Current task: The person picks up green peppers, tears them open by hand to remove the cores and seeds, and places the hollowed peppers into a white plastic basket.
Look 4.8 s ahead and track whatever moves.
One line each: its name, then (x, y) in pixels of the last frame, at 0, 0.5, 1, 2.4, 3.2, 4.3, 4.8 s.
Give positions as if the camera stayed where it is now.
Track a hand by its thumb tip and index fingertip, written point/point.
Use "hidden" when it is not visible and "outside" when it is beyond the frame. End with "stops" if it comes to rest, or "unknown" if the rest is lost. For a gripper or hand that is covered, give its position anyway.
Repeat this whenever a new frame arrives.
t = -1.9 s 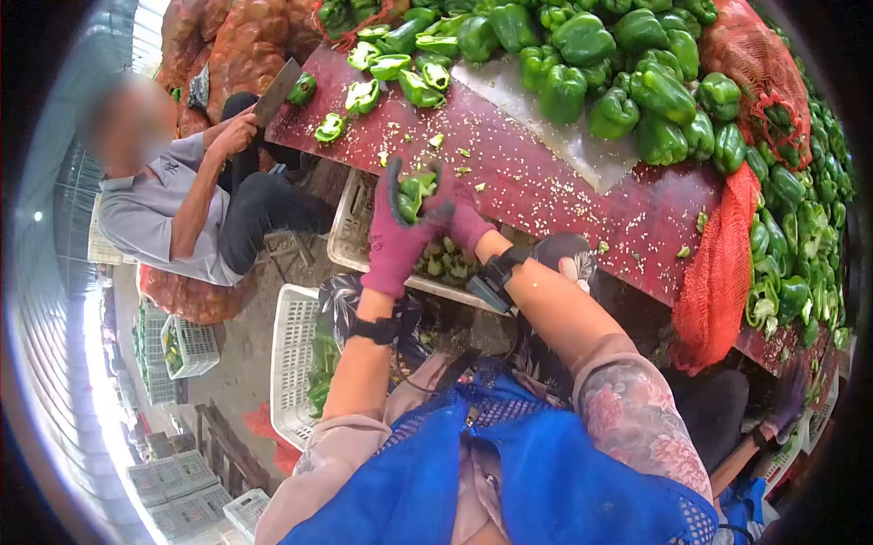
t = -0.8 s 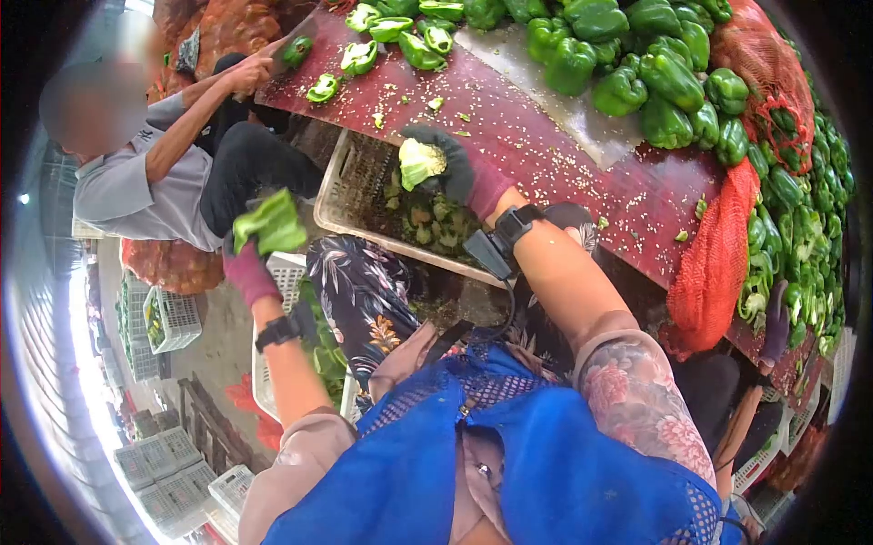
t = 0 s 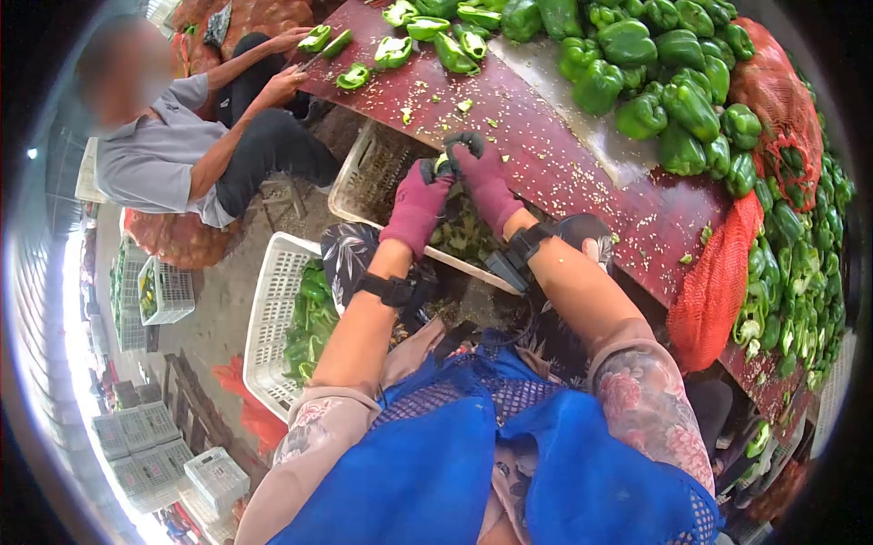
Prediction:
green pepper half: (454, 56) (454, 56) (454, 56) (449, 150) (388, 161) hidden hidden
left hand: (450, 171)/(435, 166) (386, 181)/(371, 158) (363, 153)/(338, 120) (470, 162)/(452, 119) (378, 174)/(374, 140) (430, 207)/(416, 210) (449, 226)/(438, 224)
right hand: (453, 147)/(452, 142) (443, 197)/(443, 181) (444, 146)/(456, 123) (450, 150)/(463, 123) (432, 177)/(439, 166) (542, 86)/(540, 70) (527, 95)/(519, 84)

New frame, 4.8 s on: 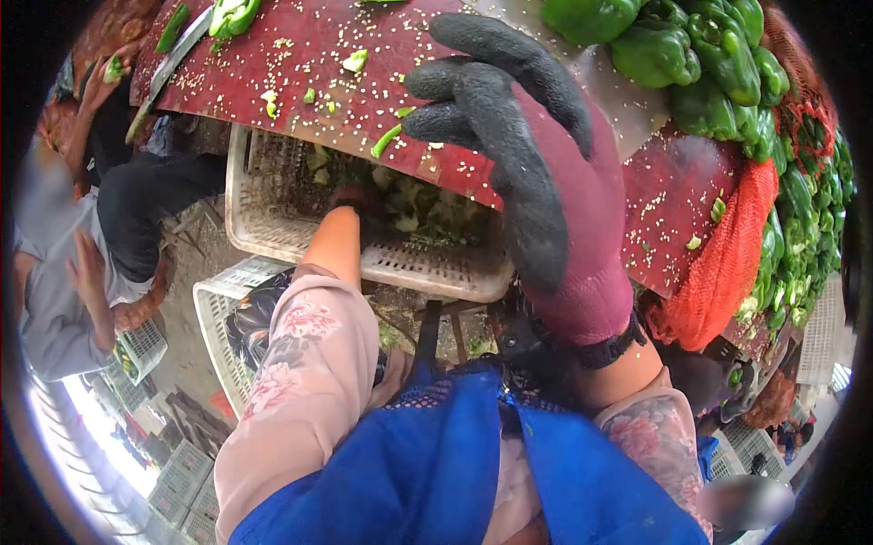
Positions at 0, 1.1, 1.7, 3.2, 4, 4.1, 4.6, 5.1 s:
green pepper half: hidden (265, 320) (319, 307) hidden hidden hidden hidden hidden
green pepper half: outside outside outside outside (361, 246) (372, 246) (349, 258) (329, 326)
left hand: (381, 196)/(368, 194) (232, 309)/(248, 257) (277, 252)/(271, 196) (199, 216)/(212, 170) (359, 286)/(321, 241) (377, 298)/(342, 255) (358, 272)/(348, 218) (277, 326)/(302, 275)
right hand: (483, 85)/(454, 42) (314, 315)/(319, 245) (320, 261)/(291, 247) (379, 12)/outside (375, 257)/(376, 174) (391, 244)/(385, 173) (369, 265)/(363, 212) (358, 311)/(317, 287)

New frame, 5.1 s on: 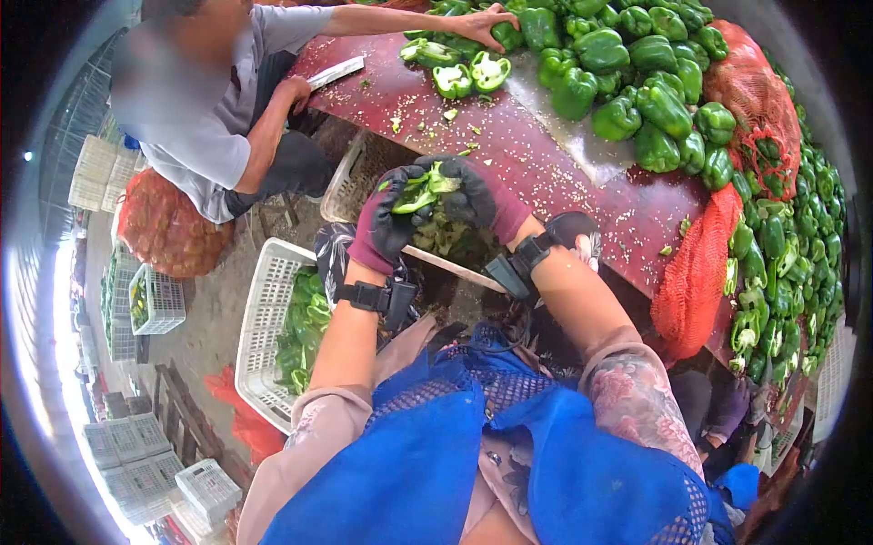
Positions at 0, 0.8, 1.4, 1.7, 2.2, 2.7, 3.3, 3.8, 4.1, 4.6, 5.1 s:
green pepper half: (420, 191) (316, 192) hidden hidden hidden hidden hidden hidden hidden hidden hidden
green pepper half: (452, 80) (452, 80) (452, 72) (452, 83) (440, 125) (442, 145) (424, 164) hidden hidden hidden hidden
green pepper half: (490, 71) (490, 71) (490, 71) (490, 71) (490, 71) (490, 71) (490, 71) (490, 71) (490, 71) (492, 105) (445, 135)
left hand: (395, 177)/(415, 167) (311, 200)/(307, 178) (477, 98)/(458, 71) (461, 104)/(449, 89) (420, 142)/(408, 118) (441, 158)/(430, 138) (419, 170)/(410, 143) (322, 201)/(302, 171) (499, 97)/(480, 49) (489, 126)/(493, 86) (429, 130)/(433, 117)
right hand: (441, 178)/(423, 170) (437, 192)/(441, 170) (486, 123)/(489, 110) (496, 119)/(499, 107) (460, 134)/(459, 118) (447, 168)/(469, 133) (436, 191)/(448, 169) (459, 134)/(471, 124) (514, 117)/(524, 106) (518, 110)/(530, 102) (440, 155)/(465, 118)

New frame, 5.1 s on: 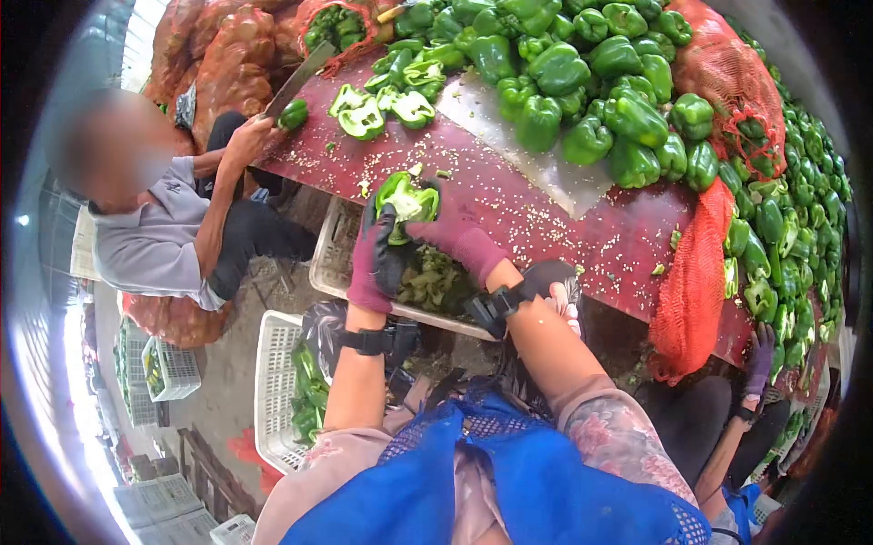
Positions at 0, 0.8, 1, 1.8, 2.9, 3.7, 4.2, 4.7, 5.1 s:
green pepper half: (405, 204) (404, 217) (392, 222) (279, 286) hidden hidden hidden hidden hidden
large whole green pepper: (636, 119) (636, 119) (636, 119) (636, 119) (636, 119) (582, 95) (579, 102) (415, 116) (415, 116)
whole green pepper: (558, 69) (558, 69) (558, 69) (558, 69) (558, 69) (558, 69) (515, 61) hidden hidden
left hand: (385, 208)/(391, 189) (378, 228)/(375, 201) (374, 235)/(366, 207) (277, 297)/(254, 274) (468, 205)/(422, 141) (524, 145)/(521, 93) (497, 135)/(490, 83) (365, 75)/(342, 62) (383, 66)/(374, 57)
right hand: (404, 226)/(425, 180) (445, 186)/(423, 177) (458, 178)/(433, 169) (414, 253)/(430, 230) (607, 159)/(661, 121) (566, 138)/(614, 120) (559, 130)/(590, 127) (403, 56)/(417, 35) (401, 58)/(417, 44)

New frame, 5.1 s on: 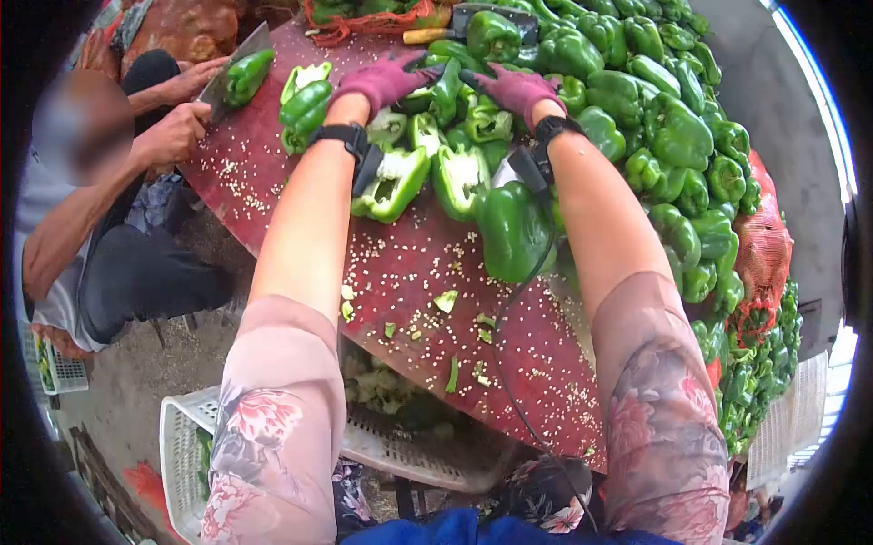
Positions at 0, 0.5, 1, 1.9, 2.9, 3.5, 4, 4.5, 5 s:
bunch of cut pepper pieces: (447, 109) (444, 142) (476, 187) (477, 193) (449, 179) (479, 192) (520, 215) (512, 223) (520, 250)
large whole green pepper: (516, 232) (516, 232) (516, 232) (589, 208) hidden hidden hidden hidden hidden
whole green pepper: hidden hidden (670, 418) (670, 418) hidden (678, 417) (659, 336) (671, 316) (671, 316)
whole green pepper: hidden hidden hidden hidden hidden (723, 347) (723, 347) (723, 347) (684, 352)
left hand: (437, 74)/(420, 48) (428, 159)/(418, 113) (460, 222)/(442, 165) (479, 238)/(452, 180) (475, 242)/(452, 182) (507, 223)/(466, 171) (544, 269)/(539, 215) (544, 259)/(527, 202) (548, 261)/(528, 206)
right hand: (471, 77)/(494, 65) (460, 152)/(463, 121) (547, 362)/(566, 296) (628, 238)/(684, 209) (515, 136)/(554, 69) (672, 429)/(726, 409) (641, 359)/(707, 329) (554, 167)/(593, 124) (707, 358)/(718, 355)

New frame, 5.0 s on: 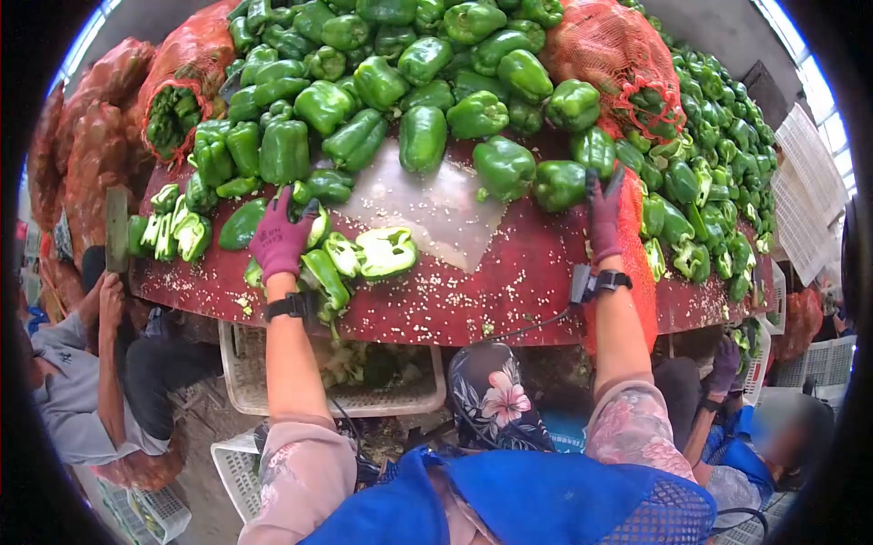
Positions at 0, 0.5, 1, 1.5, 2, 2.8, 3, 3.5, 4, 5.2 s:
green pepper half: (325, 279) (325, 279) (325, 279) (325, 279) (325, 279) (345, 293) (341, 308) (335, 362) (311, 364) hidden
green pepper half: (386, 252) (386, 252) (386, 252) (386, 252) (386, 252) (386, 252) (386, 252) (386, 252) (386, 252) (351, 367)
whole green pepper: (503, 168) (417, 168) hidden hidden hidden hidden hidden hidden hidden hidden
whole green pepper: (561, 185) (465, 184) (359, 198) stops
left hand: (316, 207)/(288, 186) (316, 208)/(286, 186) (304, 212)/(276, 191) (323, 213)/(287, 193) (300, 320)/(276, 315) (334, 355)/(323, 325) (315, 363)/(303, 333) (332, 473)/(308, 417) (310, 451)/(267, 425) (311, 398)/(327, 376)
right hand: (593, 174)/(618, 165) (496, 138)/(517, 129) (364, 120)/(398, 104) (386, 205)/(379, 157) (380, 312)/(377, 271) (350, 351)/(326, 327) (338, 362)/(316, 341) (338, 401)/(324, 382) (358, 413)/(341, 372) (348, 434)/(318, 400)

